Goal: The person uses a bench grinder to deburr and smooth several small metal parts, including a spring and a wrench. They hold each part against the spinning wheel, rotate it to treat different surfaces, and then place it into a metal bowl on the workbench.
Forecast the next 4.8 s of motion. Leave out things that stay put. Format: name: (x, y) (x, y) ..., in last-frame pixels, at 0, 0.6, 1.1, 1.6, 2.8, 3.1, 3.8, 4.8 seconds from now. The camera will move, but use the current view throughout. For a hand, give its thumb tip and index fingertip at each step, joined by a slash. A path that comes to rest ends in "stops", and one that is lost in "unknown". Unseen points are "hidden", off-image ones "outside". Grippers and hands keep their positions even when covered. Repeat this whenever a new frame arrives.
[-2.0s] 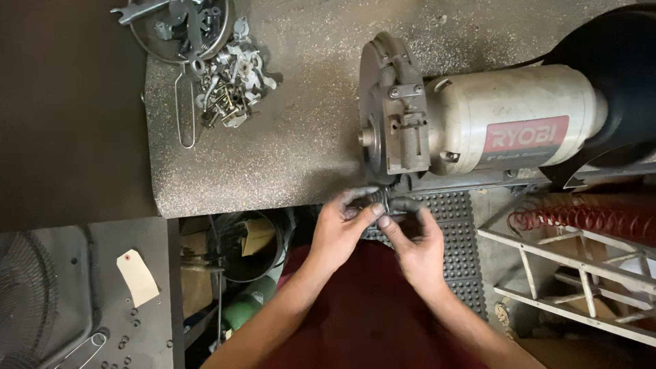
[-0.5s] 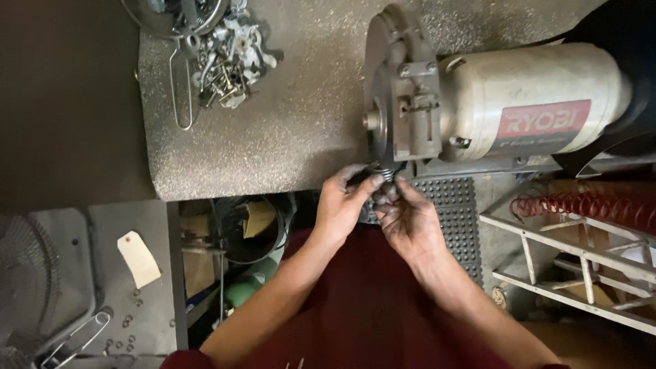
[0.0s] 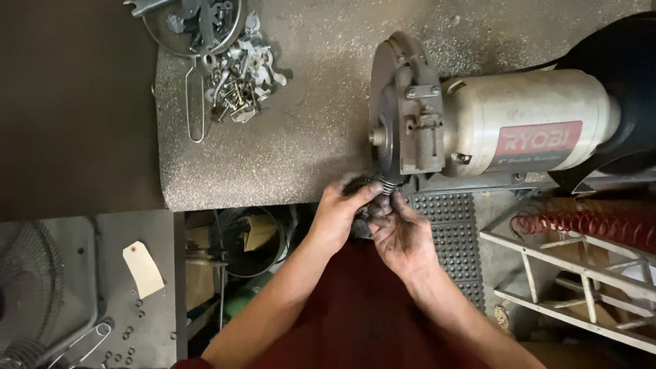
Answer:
small metal coil spring: (388, 187) (383, 207) (370, 196) (375, 187) (275, 174) (236, 121) (207, 54) (182, 31)
thin wrench-like metal lever with ring: (275, 75) (275, 75) (275, 75) (275, 75) (275, 75) (275, 75) (275, 75) (259, 88)
left hand: (382, 185)/(378, 179) (383, 199)/(384, 190) (376, 190)/(370, 186) (377, 182)/(378, 184) (231, 168)/(231, 148) (169, 101)/(166, 81) (167, 49)/(168, 38) (139, 12)/(125, 4)
right hand: (396, 193)/(392, 199) (393, 216)/(381, 213) (387, 202)/(388, 198) (384, 189)/(389, 186) (215, 179)/(215, 147) (167, 119)/(167, 86) (250, 88)/(265, 82) (234, 93)/(246, 93)

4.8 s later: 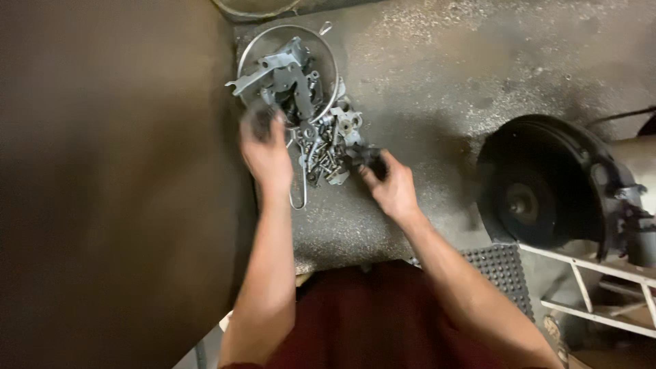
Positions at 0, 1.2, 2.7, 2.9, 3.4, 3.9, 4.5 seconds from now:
thin wrench-like metal lever with ring: (361, 156) (384, 180) (519, 245) (515, 245) (518, 245) (529, 247) (524, 245)
left hand: (284, 113)/(265, 105) (371, 191)/(373, 178) (510, 240)/(505, 240) (507, 239)/(501, 241) (510, 244)/(505, 249) (527, 249)/(519, 260) (524, 241)/(516, 252)
right hand: (357, 172)/(366, 169) (398, 191)/(413, 199) (582, 254)/(581, 287) (578, 255)/(575, 284) (580, 250)/(575, 286) (594, 250)/(580, 283) (587, 255)/(584, 287)

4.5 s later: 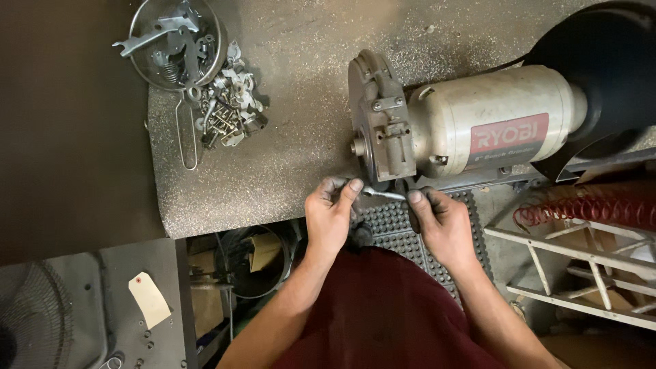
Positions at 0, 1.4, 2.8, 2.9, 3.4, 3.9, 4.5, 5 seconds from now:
thin wrench-like metal lever with ring: (384, 194) (373, 191) (370, 191) (370, 190) (367, 193) (370, 191) (374, 190) (365, 191)
left hand: (358, 181)/(356, 193) (348, 176)/(346, 187) (347, 177)/(343, 186) (347, 175)/(345, 184) (364, 208)/(350, 182) (359, 196)/(352, 190) (363, 200)/(351, 182) (345, 182)/(347, 196)
right hand: (416, 192)/(418, 225) (406, 201)/(407, 225) (402, 197)/(402, 224) (401, 194)/(397, 224) (399, 186)/(390, 208) (402, 188)/(389, 212) (404, 181)/(394, 203) (394, 190)/(380, 217)

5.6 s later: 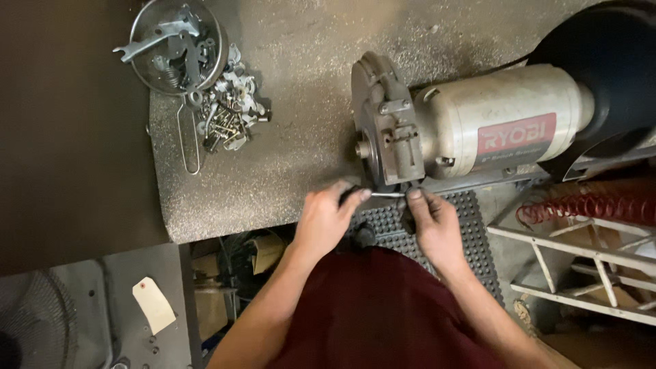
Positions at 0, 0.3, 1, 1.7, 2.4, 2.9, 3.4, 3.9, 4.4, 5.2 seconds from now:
thin wrench-like metal lever with ring: (381, 194) (383, 195) (374, 194) (373, 194) (373, 193) (384, 193) (374, 206) (389, 201) stops
left hand: (368, 192)/(356, 190) (358, 182)/(367, 213) (362, 200)/(357, 187) (353, 180)/(355, 201) (351, 179)/(358, 205) (361, 193)/(365, 192) (352, 209)/(356, 210) (379, 211)/(381, 208) (386, 196)/(383, 201) (386, 199)/(381, 202)
right hand: (411, 191)/(400, 215) (417, 188)/(404, 212) (405, 188)/(392, 208) (407, 191)/(392, 211) (407, 191)/(394, 213) (417, 188)/(403, 211) (386, 215)/(379, 210) (392, 215)/(397, 222) (391, 209)/(394, 206) (401, 207)/(402, 200)

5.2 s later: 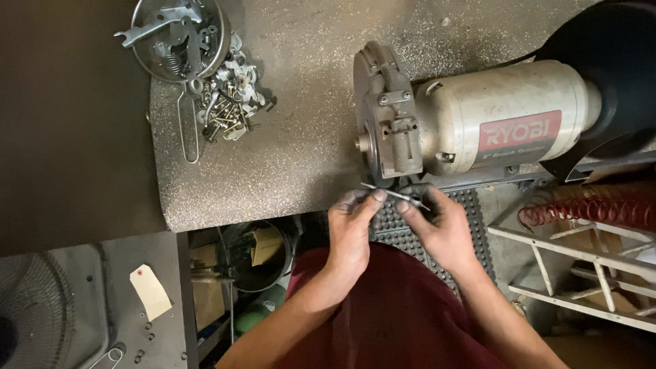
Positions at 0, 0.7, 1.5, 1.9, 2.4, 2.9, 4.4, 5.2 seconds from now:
thin wrench-like metal lever with ring: (393, 194) (367, 191) (373, 190) (372, 191) (366, 189) (367, 192) (374, 201) (376, 200)
left hand: (385, 193)/(380, 196) (345, 190)/(342, 190) (367, 195)/(364, 193) (366, 193)/(362, 190) (360, 195)/(356, 197) (358, 192)/(350, 205) (369, 204)/(369, 229) (371, 202)/(377, 226)
right hand: (400, 202)/(401, 194) (391, 195)/(387, 202) (394, 186)/(387, 212) (402, 191)/(396, 215) (399, 191)/(399, 216) (397, 193)/(394, 216) (381, 199)/(374, 203) (373, 198)/(367, 211)

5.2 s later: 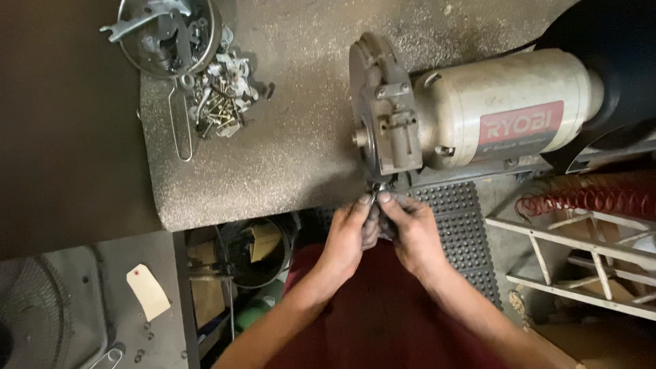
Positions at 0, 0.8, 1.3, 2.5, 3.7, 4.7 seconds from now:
left hand: (369, 197)/(375, 221) (363, 189)/(364, 218) (370, 192)/(368, 212) (368, 188)/(365, 194) (359, 200)/(359, 191) (356, 187)/(358, 191)
right hand: (370, 193)/(364, 206) (375, 194)/(371, 195) (379, 194)/(375, 192) (389, 191)/(385, 198) (384, 200)/(396, 193) (394, 194)/(402, 204)

